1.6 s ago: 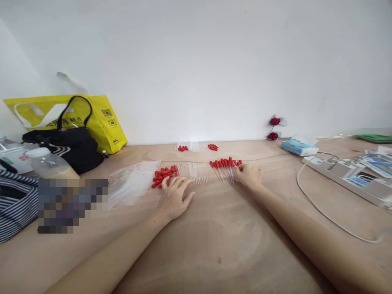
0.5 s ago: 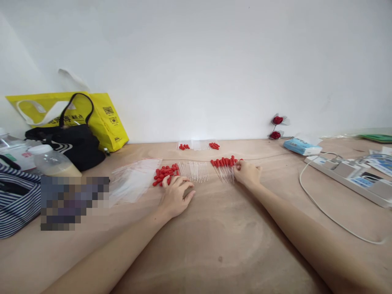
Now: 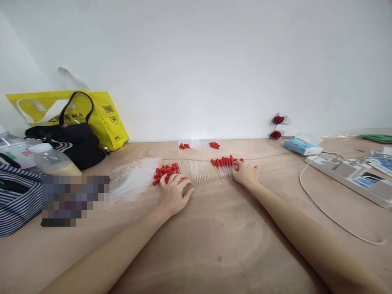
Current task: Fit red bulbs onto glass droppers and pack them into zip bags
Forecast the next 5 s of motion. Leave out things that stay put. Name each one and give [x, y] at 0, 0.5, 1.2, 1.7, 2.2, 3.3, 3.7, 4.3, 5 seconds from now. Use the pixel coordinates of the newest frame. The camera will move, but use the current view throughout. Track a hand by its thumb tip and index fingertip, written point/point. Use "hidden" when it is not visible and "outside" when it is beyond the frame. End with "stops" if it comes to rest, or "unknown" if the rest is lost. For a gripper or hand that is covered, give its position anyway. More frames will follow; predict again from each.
red rubber bulb: hidden [176, 175] [172, 178] [196, 199] [196, 192] [198, 198] [200, 202] [197, 198] [209, 162]
clear glass dropper tube: hidden hidden [211, 174] [214, 191] [212, 191] [209, 197] [209, 200] [207, 198] hidden
left hand: [191, 188]/[191, 185] [179, 177]/[177, 173] [177, 176]/[177, 177] [193, 200]/[195, 193] [197, 192]/[198, 193] [201, 198]/[202, 200] [203, 201]/[203, 203] [198, 197]/[197, 201] [178, 179]/[177, 172]
right hand: [235, 168]/[233, 165] [210, 170]/[212, 173] [213, 176]/[214, 178] [217, 198]/[218, 193] [216, 191]/[214, 191] [214, 197]/[212, 201] [212, 200]/[210, 203] [211, 198]/[211, 199] [212, 169]/[215, 172]

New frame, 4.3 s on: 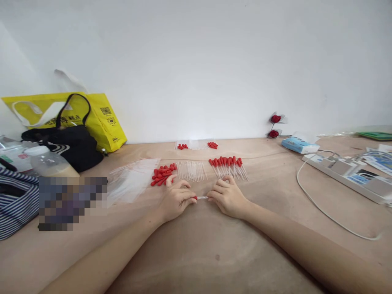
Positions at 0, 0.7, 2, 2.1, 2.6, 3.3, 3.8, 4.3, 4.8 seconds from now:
red rubber bulb: [195, 198] [207, 162] [203, 163] stops
clear glass dropper tube: [205, 198] hidden [209, 172] stops
red rubber bulb: hidden hidden [170, 178] [169, 179] [170, 178] [195, 197] [197, 194] [196, 190] [195, 196]
left hand: [196, 197]/[195, 201] [176, 179]/[175, 173] [175, 178]/[173, 175] [174, 178]/[172, 176] [173, 178]/[169, 180] [195, 199]/[196, 193] [198, 194]/[199, 195] [197, 192]/[200, 191] [199, 195]/[199, 199]
right hand: [209, 198]/[209, 199] [210, 169]/[213, 172] [213, 165]/[215, 167] [207, 169]/[208, 171] [208, 170]/[208, 172] [225, 195]/[227, 195] [218, 192]/[221, 194] [215, 193]/[210, 194] [214, 199]/[207, 198]

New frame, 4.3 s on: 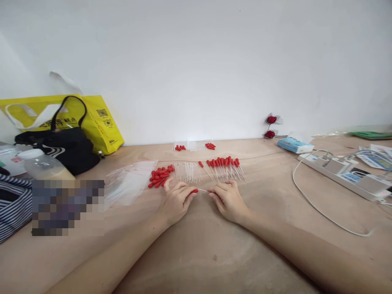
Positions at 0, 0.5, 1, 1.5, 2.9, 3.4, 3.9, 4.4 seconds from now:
red rubber bulb: [194, 191] [193, 197] [195, 202] [196, 202] [206, 164] hidden hidden hidden
clear glass dropper tube: [205, 191] [204, 197] [205, 201] [205, 201] [209, 170] hidden hidden hidden
red rubber bulb: hidden hidden hidden hidden hidden [158, 177] [158, 177] [185, 196]
left hand: [195, 193]/[198, 192] [196, 197]/[197, 200] [200, 202]/[200, 204] [200, 202]/[200, 204] [172, 179]/[167, 175] [162, 173]/[161, 173] [164, 172]/[163, 172] [191, 198]/[189, 194]
right hand: [212, 194]/[208, 195] [212, 200]/[204, 199] [212, 201]/[205, 202] [210, 201]/[205, 203] [207, 169]/[211, 170] [201, 171]/[203, 173] [202, 169]/[204, 171] [219, 194]/[222, 194]

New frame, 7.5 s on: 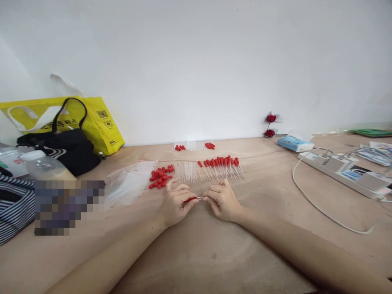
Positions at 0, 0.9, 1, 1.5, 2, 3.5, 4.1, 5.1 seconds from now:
red rubber bulb: [193, 199] [197, 172] [203, 165] [206, 161] hidden hidden hidden hidden
clear glass dropper tube: [203, 198] [205, 178] [209, 171] [209, 168] hidden hidden hidden hidden
red rubber bulb: hidden hidden hidden [163, 179] [173, 178] [193, 194] [195, 201] [193, 201]
left hand: [197, 199]/[197, 201] [183, 186]/[180, 171] [175, 182]/[171, 169] [168, 176]/[168, 176] [175, 179]/[176, 178] [195, 193]/[197, 195] [197, 200]/[200, 203] [197, 200]/[198, 203]
right hand: [206, 197]/[204, 200] [208, 181]/[205, 179] [209, 172]/[208, 170] [208, 168]/[209, 168] [200, 169]/[202, 170] [211, 196]/[205, 196] [211, 199]/[205, 202] [209, 199]/[205, 202]

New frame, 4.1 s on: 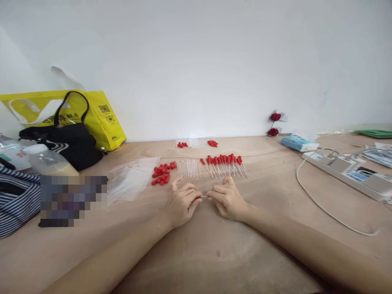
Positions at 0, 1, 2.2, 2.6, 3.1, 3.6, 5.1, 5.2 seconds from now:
red rubber bulb: [197, 198] [195, 198] [210, 159] hidden hidden hidden hidden hidden
clear glass dropper tube: [206, 197] [206, 196] [212, 166] hidden hidden hidden hidden hidden
red rubber bulb: hidden hidden hidden [168, 176] [168, 175] [187, 191] [193, 194] [193, 195]
left hand: [200, 197]/[203, 200] [199, 198]/[200, 201] [171, 178]/[165, 177] [169, 176]/[166, 178] [169, 176]/[168, 177] [186, 188]/[183, 191] [197, 194]/[200, 196] [197, 195]/[200, 197]
right hand: [213, 197]/[207, 200] [211, 197]/[208, 199] [213, 165]/[214, 166] [203, 168]/[204, 169] [203, 170]/[204, 170] [221, 193]/[224, 193] [213, 195]/[206, 195] [214, 195]/[207, 196]

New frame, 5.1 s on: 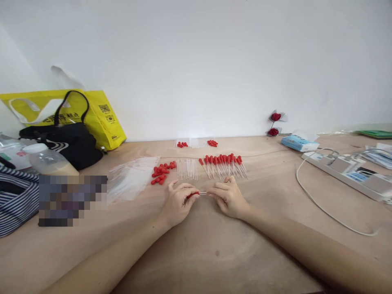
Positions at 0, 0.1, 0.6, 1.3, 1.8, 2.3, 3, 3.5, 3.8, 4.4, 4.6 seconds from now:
red rubber bulb: [193, 194] [193, 194] [193, 196] [192, 198] [195, 194] [194, 199] [199, 171] [206, 160] [206, 160] hidden hidden
clear glass dropper tube: [205, 193] [205, 193] [205, 196] [205, 195] [206, 193] [207, 196] [208, 178] [211, 166] hidden hidden hidden
red rubber bulb: hidden hidden hidden hidden hidden hidden hidden hidden [163, 175] [171, 176] [186, 186]
left hand: [197, 194]/[200, 196] [197, 195]/[200, 197] [199, 197]/[201, 199] [199, 198]/[201, 198] [201, 198]/[200, 196] [201, 200]/[199, 202] [187, 184]/[183, 171] [170, 178]/[169, 173] [168, 174]/[165, 172] [170, 176]/[165, 179] [185, 186]/[181, 187]
right hand: [213, 195]/[206, 195] [214, 195]/[207, 196] [215, 195]/[207, 195] [210, 195]/[206, 197] [209, 194]/[205, 195] [212, 195]/[211, 199] [212, 182]/[211, 184] [212, 165]/[211, 165] [210, 166]/[211, 166] [200, 172]/[202, 174] [203, 173]/[204, 173]

